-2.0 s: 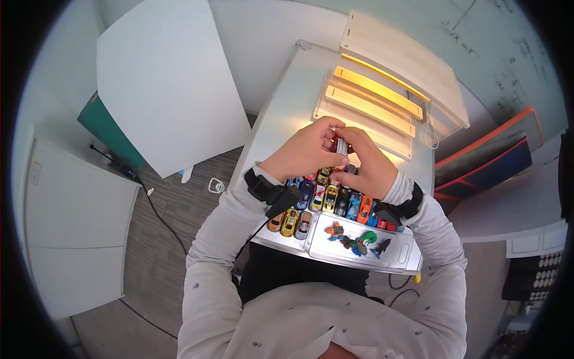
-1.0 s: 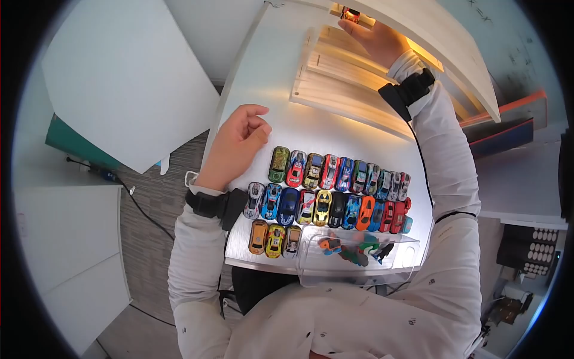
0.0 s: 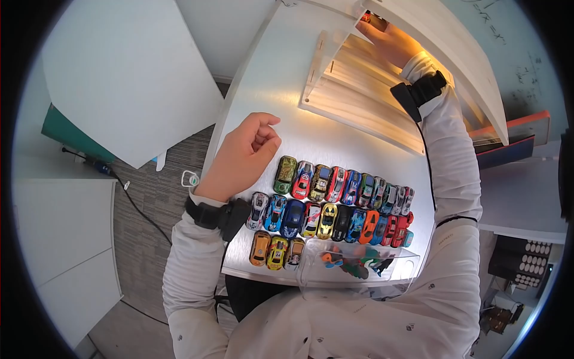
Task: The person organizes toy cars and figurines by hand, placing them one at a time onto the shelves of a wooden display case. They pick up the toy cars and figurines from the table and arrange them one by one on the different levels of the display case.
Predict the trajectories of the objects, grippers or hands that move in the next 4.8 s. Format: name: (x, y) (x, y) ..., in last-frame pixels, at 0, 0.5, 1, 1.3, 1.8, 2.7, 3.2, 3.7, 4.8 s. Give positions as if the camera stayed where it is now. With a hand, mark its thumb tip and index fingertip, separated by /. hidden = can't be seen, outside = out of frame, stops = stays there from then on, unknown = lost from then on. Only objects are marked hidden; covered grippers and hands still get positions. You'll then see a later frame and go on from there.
right hand: (353, 30)/(363, 28) (352, 29)/(358, 30) (351, 29)/(357, 30) (350, 29)/(357, 30) (352, 29)/(358, 30) (352, 28)/(360, 29) (352, 29)/(361, 29) (353, 29)/(364, 29) (344, 187)/(337, 156)

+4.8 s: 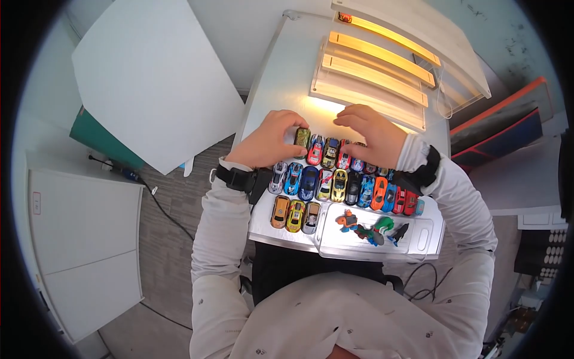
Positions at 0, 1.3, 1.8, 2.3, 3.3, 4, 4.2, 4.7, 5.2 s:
green toy car: (301, 142) (338, 76) (365, 25) (362, 24) stops
left hand: (300, 153)/(305, 127) (300, 113)/(293, 100) (300, 120)/(294, 102) (299, 124)/(296, 104) stops
right hand: (348, 148)/(339, 122) (340, 92)/(342, 66) (369, 37)/(363, 26) (365, 33)/(362, 24) (362, 42)/(360, 26) (362, 32)/(360, 22) stops

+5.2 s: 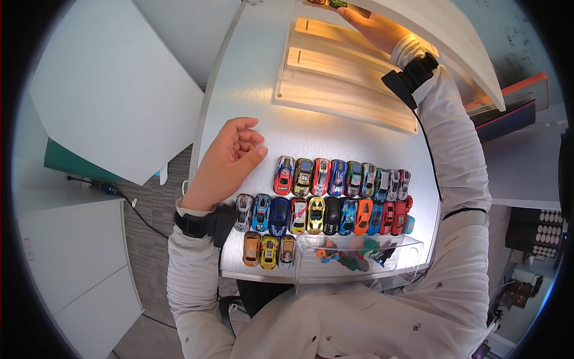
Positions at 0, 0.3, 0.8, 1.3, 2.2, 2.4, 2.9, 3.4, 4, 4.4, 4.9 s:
red and blue toy car: (284, 175) (284, 175) (284, 175) (284, 175) (279, 169) (278, 165) (282, 155) (365, 25) (358, 11) stops
right hand: (343, 14)/outside (344, 22)/(341, 8) (346, 22)/(343, 8) (351, 92)/(351, 65) (290, 183)/(284, 157) (287, 182)/(283, 152) (286, 173)/(287, 139) (361, 39)/(372, 20) (363, 17)/(360, 6) (362, 7)/outside (363, 10)/outside

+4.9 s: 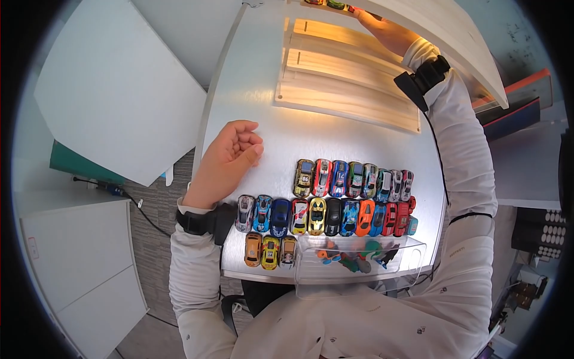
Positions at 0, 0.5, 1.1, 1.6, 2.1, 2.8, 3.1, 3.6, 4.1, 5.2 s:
black and gold toy car: (304, 178) (304, 178) (304, 178) (304, 178) (304, 178) (303, 178) (303, 163) (341, 99) (381, 21) (371, 18)
right hand: (360, 10)/outside (359, 9)/outside (364, 12)/(360, 3) (379, 41)/(384, 21) (356, 174)/(360, 156) (310, 191)/(311, 167) (309, 180)/(311, 153) (339, 118)/(349, 90) (375, 27)/(380, 20) (375, 23)/(374, 19)

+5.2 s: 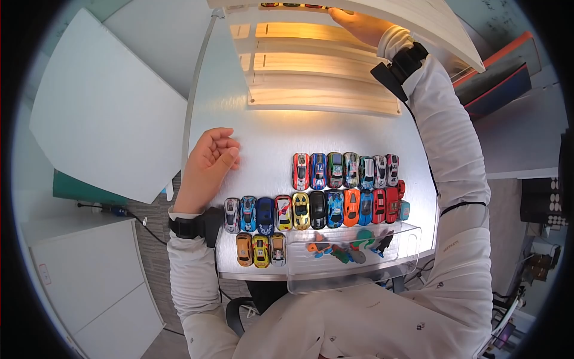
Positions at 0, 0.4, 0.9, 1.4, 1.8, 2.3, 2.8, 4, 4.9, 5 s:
red and silver striped toy car: (300, 171) (300, 171) (300, 171) (300, 171) (300, 171) (299, 174) (297, 167) (364, 17) (352, 12) (351, 12)
right hand: (334, 13)/(334, 9) (333, 11)/(330, 3) (334, 15)/(330, 5) (347, 23)/(352, 15) (345, 145)/(346, 118) (307, 191)/(307, 170) (300, 179)/(300, 152) (355, 26)/(363, 16) (352, 27)/(354, 30) (352, 26)/(355, 29)

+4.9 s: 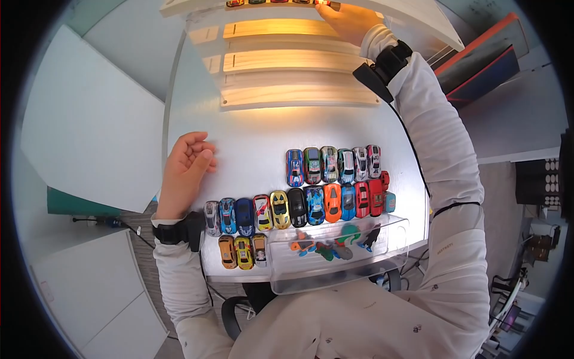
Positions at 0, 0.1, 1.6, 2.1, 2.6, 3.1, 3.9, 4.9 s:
left hand: (208, 152)/(206, 135) (207, 151)/(206, 135) (208, 152)/(207, 136) (208, 152)/(207, 136) (208, 152)/(207, 136) (211, 152)/(208, 136) (198, 197)/(195, 182) (213, 233)/(205, 203)
right hand: (323, 17)/(327, 20) (324, 17)/(328, 19) (321, 20)/(319, 19) (321, 26)/(321, 25) (331, 42)/(341, 11) (399, 194)/(391, 168) (407, 198)/(398, 185) (413, 207)/(406, 196)

